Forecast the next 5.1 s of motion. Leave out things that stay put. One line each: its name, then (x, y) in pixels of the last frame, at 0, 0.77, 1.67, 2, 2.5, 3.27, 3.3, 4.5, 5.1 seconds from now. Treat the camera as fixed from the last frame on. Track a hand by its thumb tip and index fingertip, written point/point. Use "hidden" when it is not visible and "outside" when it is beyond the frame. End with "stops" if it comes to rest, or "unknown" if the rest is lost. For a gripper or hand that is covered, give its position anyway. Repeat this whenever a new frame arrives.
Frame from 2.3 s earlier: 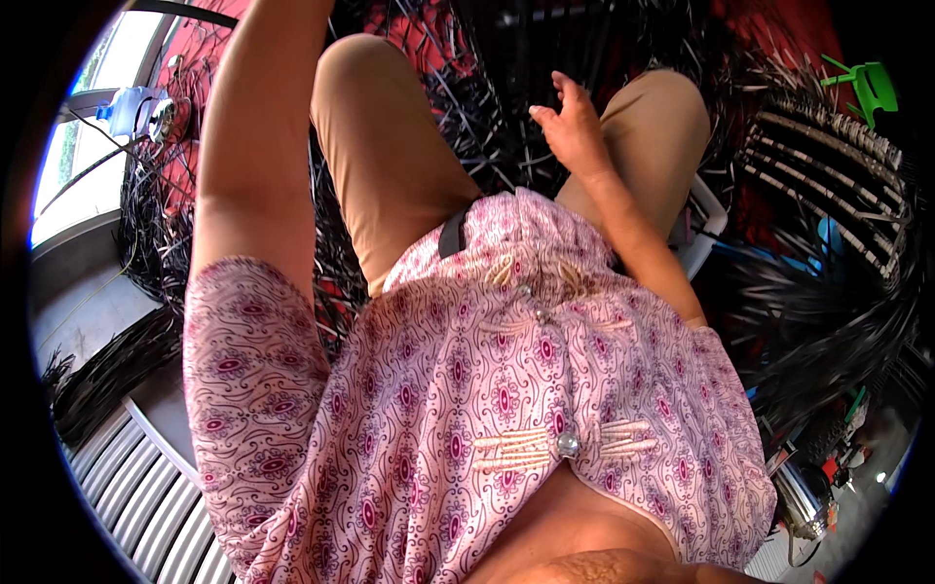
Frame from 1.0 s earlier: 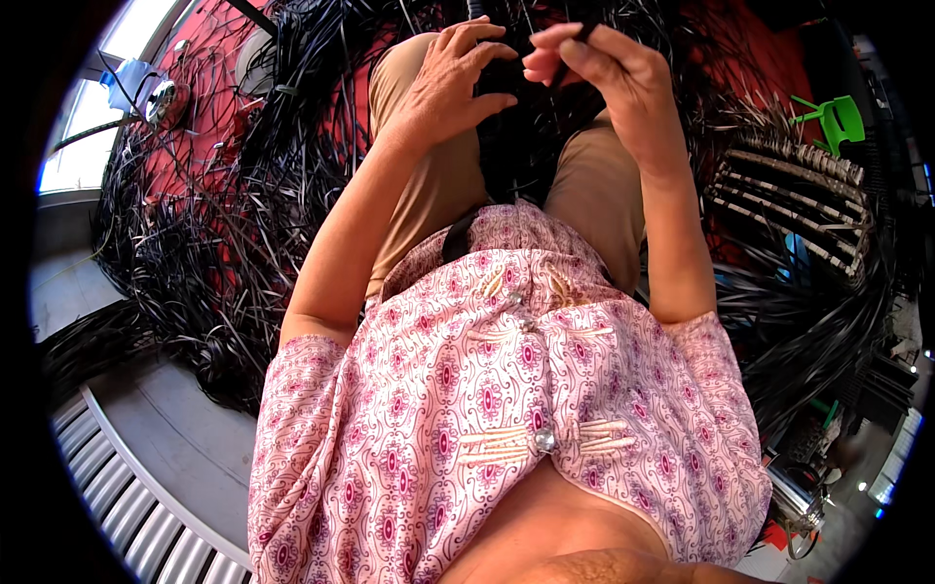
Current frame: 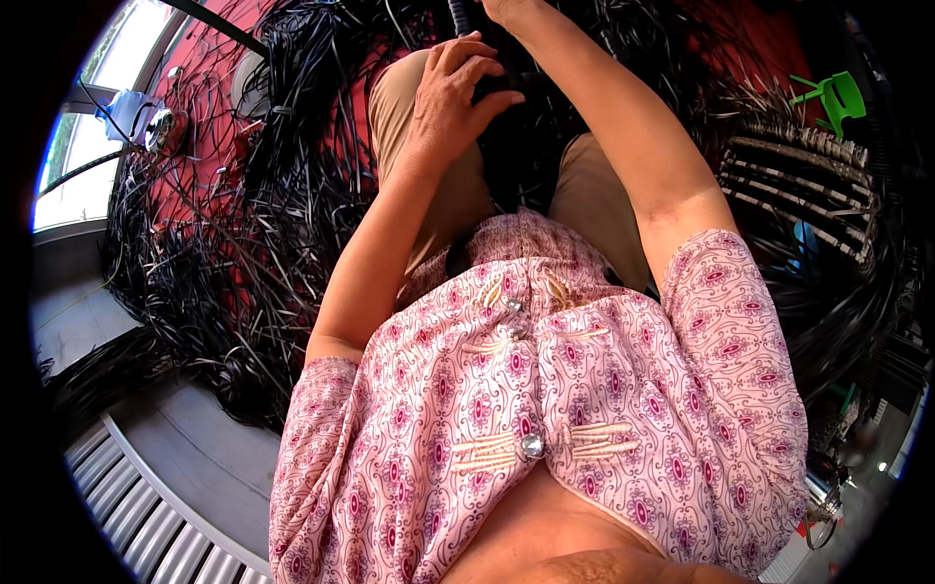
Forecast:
black wicker chair frame: (533, 109) (542, 125) (557, 69) (557, 67) (536, 95) (529, 104) (528, 104) (527, 101) (530, 96)
black plastic rattan strip: hidden hidden (500, 113) (494, 158) (480, 29) (523, 28) (533, 26) (509, 58) (477, 36)
left hand: (515, 100)/(495, 71) (519, 99)/(525, 66) (475, 96)/(481, 74) (475, 96)/(484, 69) (491, 95)/(470, 46) (506, 90)/(504, 60) (506, 89)/(502, 60) (497, 78)/(495, 66) (473, 43)/(458, 35)
right hand: outside outside (514, 125)/(495, 112) (491, 123)/(489, 116) (479, 9)/(487, 24) (534, 9)/outside (544, 20)/(547, 7) (513, 34)/(512, 51) (487, 30)/(492, 37)

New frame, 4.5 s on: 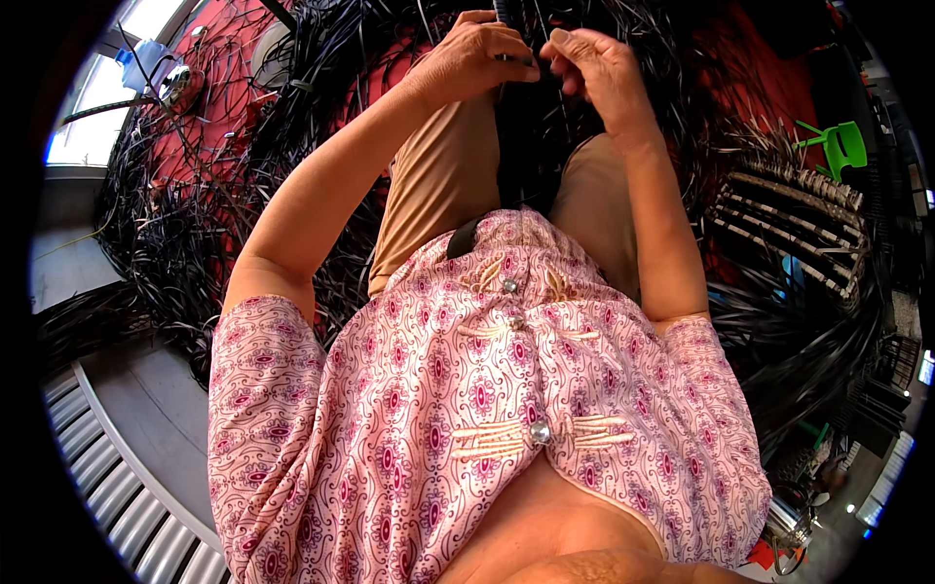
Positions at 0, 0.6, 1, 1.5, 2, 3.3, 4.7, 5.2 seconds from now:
black wicker chair frame: (544, 109) (550, 102) (562, 111) (575, 86) (571, 87) (590, 85) (568, 53) (634, 31)
black plastic rattan strip: (541, 61) (512, 38) (522, 49) (549, 99) (501, 109) outside (492, 44) outside
left hand: (524, 79)/(524, 68) (508, 43)/(495, 33) (539, 99)/(547, 66) (522, 91)/(519, 61) (541, 72)/(543, 62) outside outside outside
right hand: (551, 38)/(545, 55) (522, 34)/(524, 41) (521, 62)/(523, 67) (556, 85)/(550, 95) (494, 119)/(499, 129) outside (608, 215)/(623, 218) (689, 210)/(696, 210)

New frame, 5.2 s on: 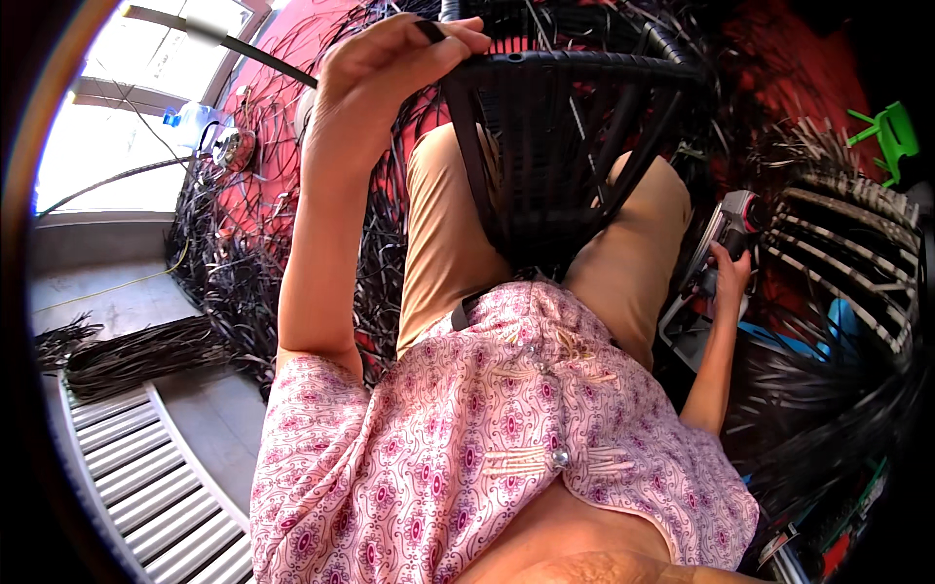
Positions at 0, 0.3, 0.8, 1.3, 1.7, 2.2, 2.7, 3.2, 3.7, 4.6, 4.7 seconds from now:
black wicker chair frame: (555, 124) (557, 120) (530, 66) (543, 72) (544, 72) (546, 72) (546, 69) (543, 131) (561, 117) (534, 139) (536, 134)
gray and red staple gun: (728, 234) (781, 380) (477, 267) (476, 240) (475, 243) (465, 253) (455, 259) (771, 232) (727, 234) (700, 240) (700, 240)
black plastic rattan strip: (460, 109) (453, 118) (461, 91) (458, 98) (454, 100) (453, 104) (448, 110) (454, 144) hidden hidden hidden
left hand: (446, 48)/(448, 63) (458, 40)/(441, 64) (476, 42)/(445, 64) (476, 43)/(448, 65) (475, 42)/(445, 65) (475, 42)/(450, 65) (465, 41)/(446, 60) (460, 100)/(449, 87) (475, 182)/(471, 181) (469, 179)/(462, 172) (484, 176)/(480, 167)
right hand: (716, 241)/(725, 239) (730, 302)/(757, 280) (534, 294)/(560, 215) (526, 275)/(543, 210) (534, 269)/(540, 225) (531, 277)/(543, 224) (542, 267)/(565, 220) (741, 211)/(750, 212) (664, 240)/(685, 231) (693, 304)/(691, 315) (704, 301)/(699, 310)

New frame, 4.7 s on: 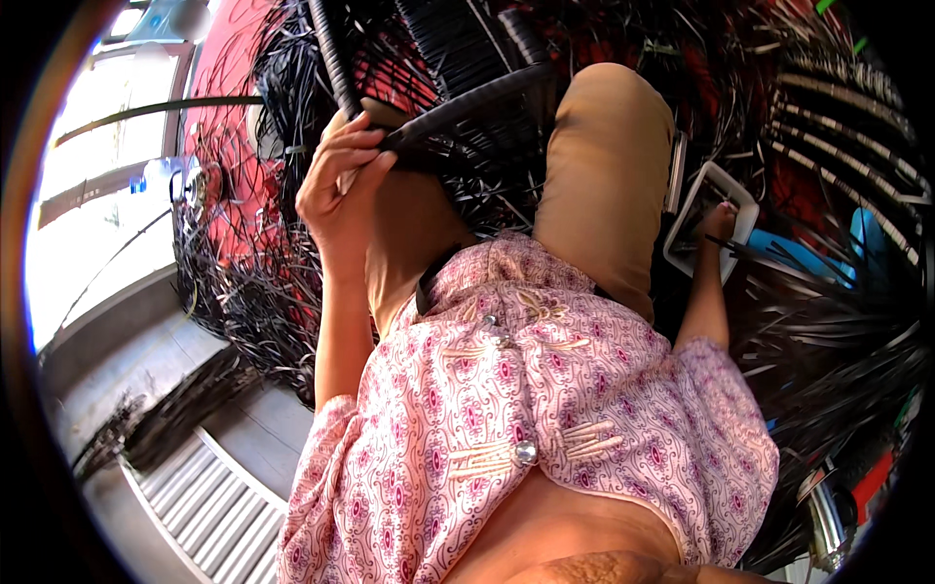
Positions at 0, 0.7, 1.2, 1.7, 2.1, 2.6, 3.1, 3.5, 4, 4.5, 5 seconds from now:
black wicker chair frame: (438, 80) (463, 40) (463, 40) (463, 40) (463, 40) (437, 9) outside (517, 96) (478, 55) stops
pink-handled snips: (725, 209) (540, 116) (522, 79) (472, 62) (472, 54) (723, 86) hidden hidden hidden hidden hidden
black plastic rattan strip: hidden hidden hidden hidden hidden hidden hidden hidden (458, 90) (491, 45) (492, 76)
left hand: (389, 156)/(376, 152) (488, 136)/(534, 120) (455, 98)/(413, 72) (446, 97)/(437, 89) (436, 93)/(428, 87) (402, 104)/(389, 82) (424, 81)/(404, 62) (453, 36)/(447, 46) outside (439, 0)/(432, 13) (468, 51)/(464, 37)
right hand: (721, 200)/(717, 210) (563, 171)/(549, 113) (530, 114)/(533, 44) (523, 60)/(482, 19) (528, 49)/(481, 18) (698, 74)/(705, 83) (716, 81)/(735, 82) (647, 74)/(648, 53) (480, 92)/(488, 89) (477, 102)/(455, 110) (433, 77)/(424, 71)

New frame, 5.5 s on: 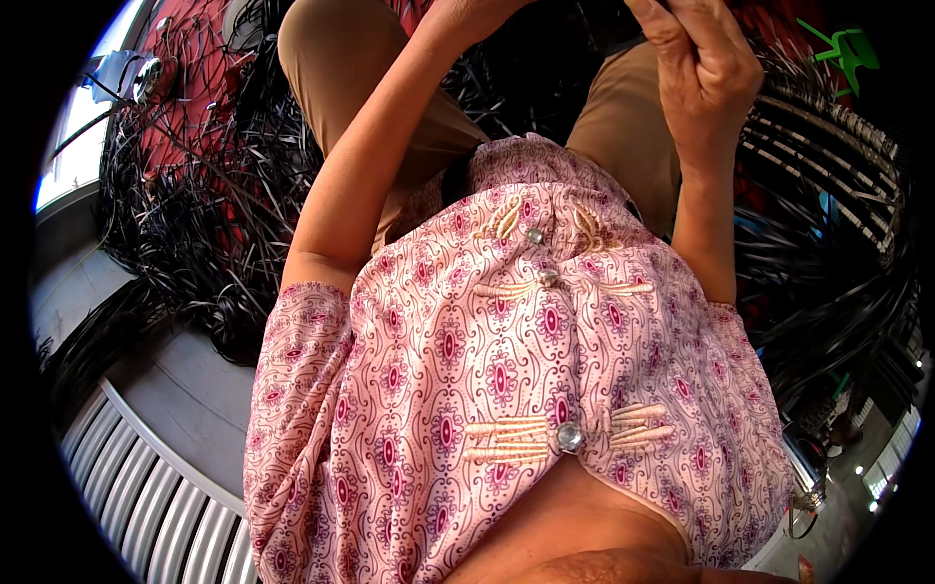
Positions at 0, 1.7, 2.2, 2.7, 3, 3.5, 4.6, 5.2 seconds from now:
black wicker chair frame: (541, 66) hidden (534, 26) (561, 58) (558, 30) outside stops
black plastic rattan strip: hidden (489, 98) (493, 88) (481, 68) (478, 54) (589, 3) outside outside
left hand: outside (495, 124)/(482, 120) (484, 117)/(483, 117) (484, 84)/(475, 83) (479, 74)/(469, 74) (514, 65)/(509, 60) outside outside

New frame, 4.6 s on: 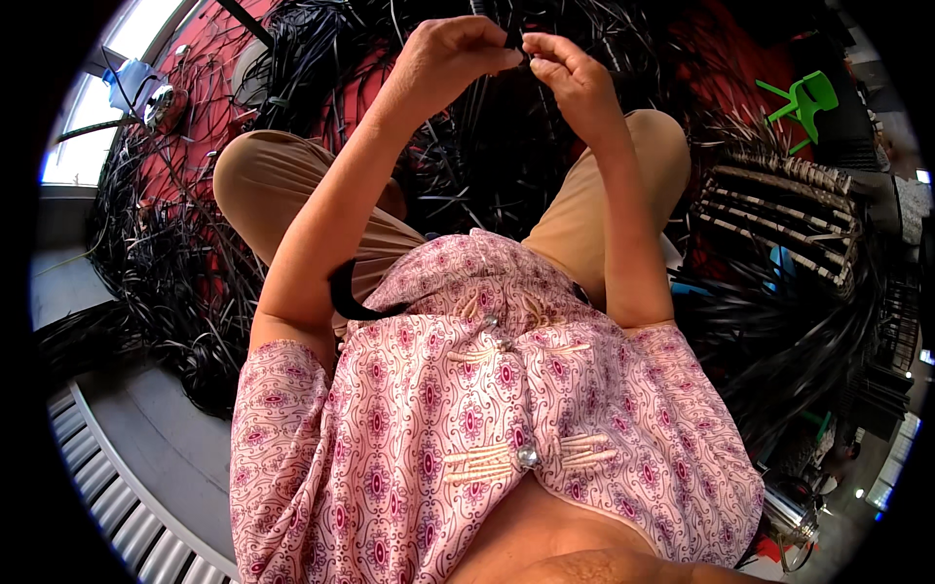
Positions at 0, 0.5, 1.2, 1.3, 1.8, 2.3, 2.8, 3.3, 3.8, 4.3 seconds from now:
black plastic rattan strip: (516, 41) (528, 30) (524, 105) (520, 106) (535, 105) (541, 111) (542, 114) (543, 107) (538, 101) (530, 90)
left hand: (512, 58)/(500, 59) (530, 59)/(520, 58) (490, 102)/(484, 87) (498, 103)/(492, 87) (514, 106)/(512, 91) (520, 105)/(523, 91) (524, 106)/(528, 91) (529, 104)/(533, 87) (521, 103)/(521, 90) (518, 79)/(516, 72)
right hand: (536, 59)/(528, 40) (542, 18)/(527, 3) (536, 118)/(542, 128) (531, 120)/(543, 132) (539, 120)/(557, 140) (546, 126)/(562, 147) (549, 129)/(563, 147) (547, 118)/(557, 131) (541, 110)/(555, 122) (534, 99)/(542, 111)

